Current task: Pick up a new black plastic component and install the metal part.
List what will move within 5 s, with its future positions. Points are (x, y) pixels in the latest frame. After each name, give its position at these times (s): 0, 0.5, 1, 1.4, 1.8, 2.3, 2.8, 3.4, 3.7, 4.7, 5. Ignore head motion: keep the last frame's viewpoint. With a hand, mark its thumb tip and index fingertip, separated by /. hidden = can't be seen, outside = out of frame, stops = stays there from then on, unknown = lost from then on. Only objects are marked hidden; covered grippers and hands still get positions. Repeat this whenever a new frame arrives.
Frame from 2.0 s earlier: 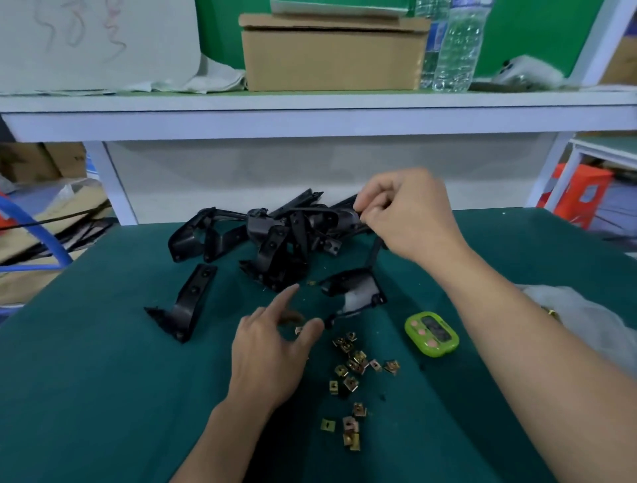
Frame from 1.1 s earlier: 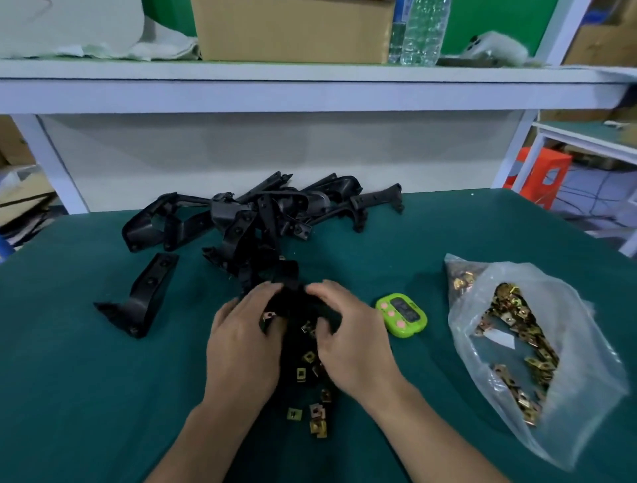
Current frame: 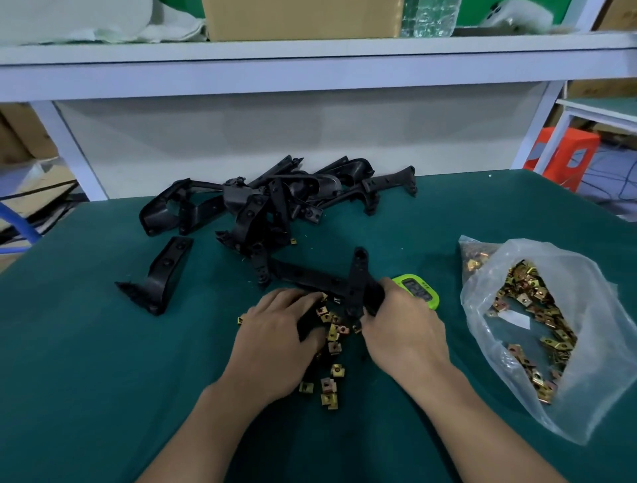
black plastic bracket: (364, 289) (357, 308) (351, 309) (347, 315) (386, 293) (390, 298) (370, 296) (366, 299) (361, 302) stops
left hand: (325, 323)/(321, 285) (327, 331)/(344, 314) (310, 320)/(316, 318) (310, 326)/(320, 309) (340, 325)/(340, 302) (307, 290)/(304, 284) (313, 290)/(324, 297) (320, 291)/(324, 305) (321, 290)/(324, 309) (339, 310)/(330, 311) (349, 313)/(339, 303)
right hand: (363, 299)/(372, 296) (355, 330)/(367, 336) (344, 323)/(347, 317) (343, 327)/(366, 336) (347, 324)/(350, 323) (352, 343)/(360, 339) (382, 309)/(393, 311) (368, 312)/(381, 310) (362, 315)/(379, 313) (387, 313)/(387, 315) (390, 313)/(383, 309)

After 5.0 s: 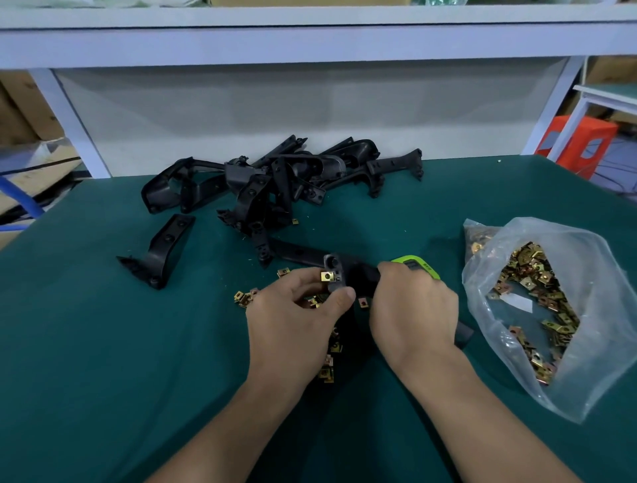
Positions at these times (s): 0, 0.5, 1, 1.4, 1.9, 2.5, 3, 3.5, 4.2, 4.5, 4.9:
black plastic bracket: (360, 279) (350, 280) (353, 255) (375, 242) (365, 261) (362, 267) (361, 268) (360, 263) (354, 260) stops
brass clip nut: (327, 276) (322, 284) (319, 250) (349, 230) (342, 243) (335, 254) (332, 256) (330, 255) (324, 253) (328, 248) (324, 248)
left hand: (348, 289)/(338, 279) (337, 283)/(329, 302) (312, 265)/(329, 277) (348, 320)/(345, 324) (311, 282)/(322, 262) (316, 295)/(335, 280) (318, 288)/(335, 284) (318, 281)/(332, 276) (333, 289)/(338, 294) (337, 288)/(344, 280) (329, 286)/(317, 314)
right hand: (390, 292)/(383, 287) (378, 301)/(375, 296) (364, 275)/(371, 271) (381, 266)/(391, 271) (364, 287)/(380, 295) (363, 289)/(382, 297) (360, 288)/(380, 292) (360, 285)/(376, 282) (361, 281)/(373, 279) (359, 278)/(372, 277) (355, 278)/(369, 281)

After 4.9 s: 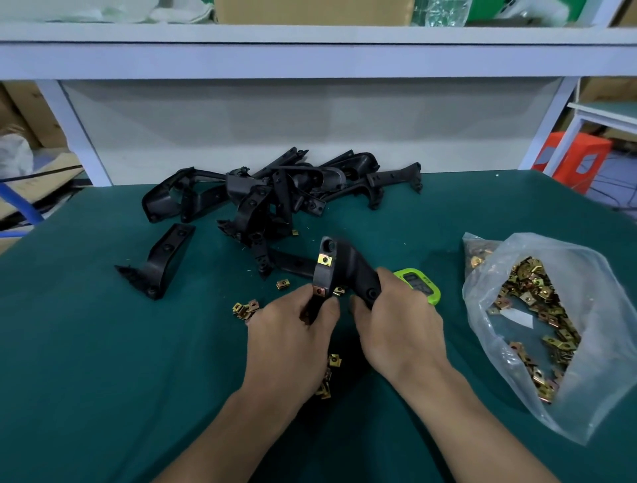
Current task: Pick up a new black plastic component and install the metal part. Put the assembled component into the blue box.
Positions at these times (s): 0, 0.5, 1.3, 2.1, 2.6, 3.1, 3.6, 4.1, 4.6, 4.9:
black plastic bracket: (352, 269) (353, 271) (354, 277) outside hidden hidden hidden hidden hidden hidden
brass clip nut: (324, 260) (330, 253) (332, 251) outside hidden hidden hidden hidden hidden hidden
left hand: (329, 299)/(316, 328) (327, 293)/(334, 299) (336, 291)/(332, 264) outside unknown
right hand: (355, 291)/(369, 294) (343, 297)/(358, 305) (344, 297)/(362, 300) outside unknown

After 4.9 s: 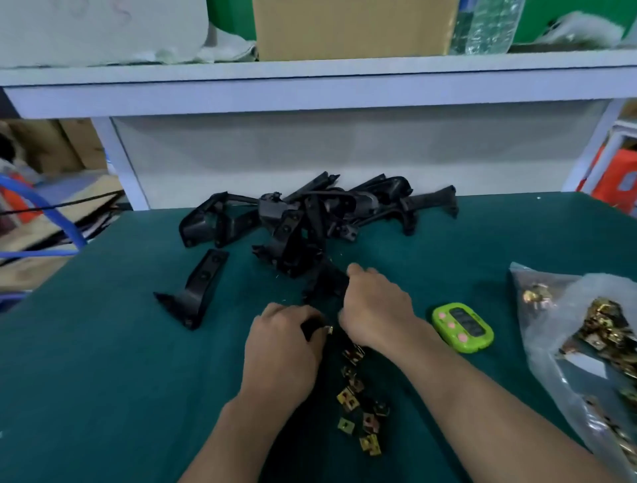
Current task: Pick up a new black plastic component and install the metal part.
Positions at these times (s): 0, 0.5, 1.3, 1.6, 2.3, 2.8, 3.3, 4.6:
black plastic bracket: (331, 283) (381, 326) (385, 316) (382, 314) (366, 341) (369, 336) (369, 336) (382, 338)
copper-tinted clip nut: hidden hidden hidden hidden (341, 334) (367, 363) (309, 327) (340, 335)
left hand: (325, 324)/(325, 314) (327, 338)/(332, 311) (335, 368)/(343, 363) (324, 342)/(331, 335) (340, 339)/(353, 333) (358, 361)/(368, 364) (301, 320)/(308, 318) (331, 337)/(341, 325)
right hand: (347, 307)/(349, 273) (383, 361)/(384, 336) (390, 350)/(393, 327) (388, 350)/(390, 324) (362, 362)/(353, 328) (368, 376)/(367, 371) (390, 353)/(396, 364) (390, 349)/(393, 331)

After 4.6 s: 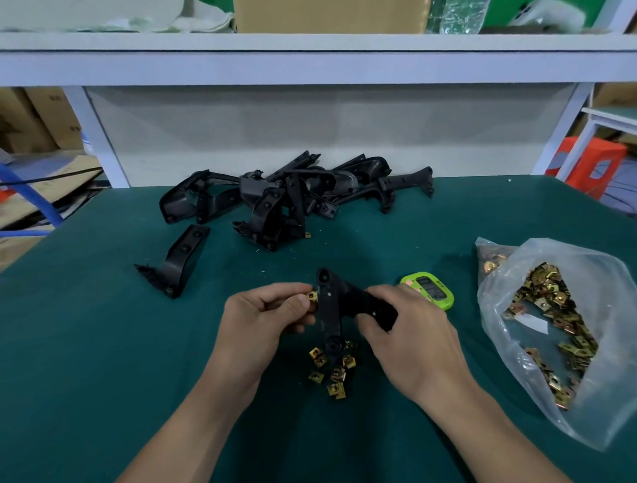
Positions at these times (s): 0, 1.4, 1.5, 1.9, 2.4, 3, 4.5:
black plastic bracket: (351, 301) (347, 301) (345, 301) (393, 270) (379, 280) (376, 283) (362, 297)
copper-tinted clip nut: (313, 297) (304, 300) (305, 299) (379, 246) (359, 261) (355, 265) (337, 286)
left hand: (305, 300)/(313, 288) (334, 309)/(312, 267) (333, 307)/(312, 260) (325, 319)/(338, 300) (353, 350)/(351, 348) (327, 296)/(327, 312) (325, 322)/(329, 303)
right hand: (359, 310)/(363, 295) (357, 316)/(359, 314) (357, 318)/(360, 317) (391, 287)/(395, 291) (382, 298)/(388, 298) (377, 300)/(380, 297) (368, 315)/(369, 306)

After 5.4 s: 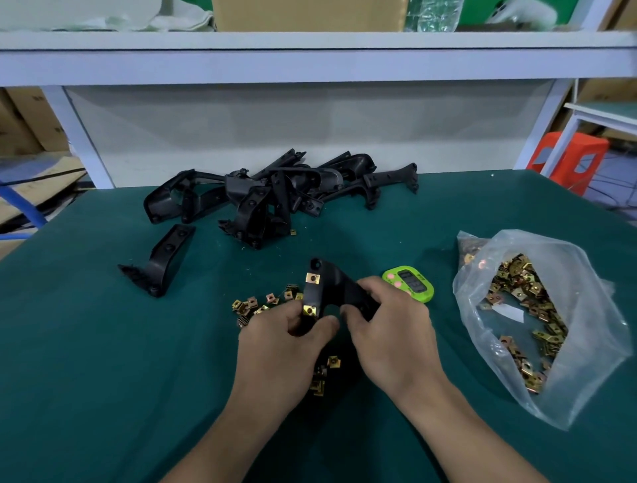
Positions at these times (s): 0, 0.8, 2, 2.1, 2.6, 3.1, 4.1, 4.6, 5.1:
black plastic bracket: (340, 288) (339, 289) (335, 293) (334, 294) (339, 296) (326, 297) hidden hidden hidden
copper-tinted clip nut: (313, 278) (313, 277) (313, 276) (311, 277) (313, 283) (289, 286) hidden hidden hidden
brass clip nut: (310, 311) (308, 310) hidden hidden hidden hidden outside hidden hidden
left hand: (331, 316)/(326, 324) (323, 310)/(306, 336) (307, 304)/(319, 318) (305, 309)/(315, 322) (312, 309)/(324, 319) (305, 308)/(317, 287) unknown
right hand: (346, 303)/(352, 296) (345, 307)/(345, 308) (340, 310)/(338, 317) (339, 313)/(339, 320) (344, 313)/(349, 315) (343, 338)/(340, 318) unknown

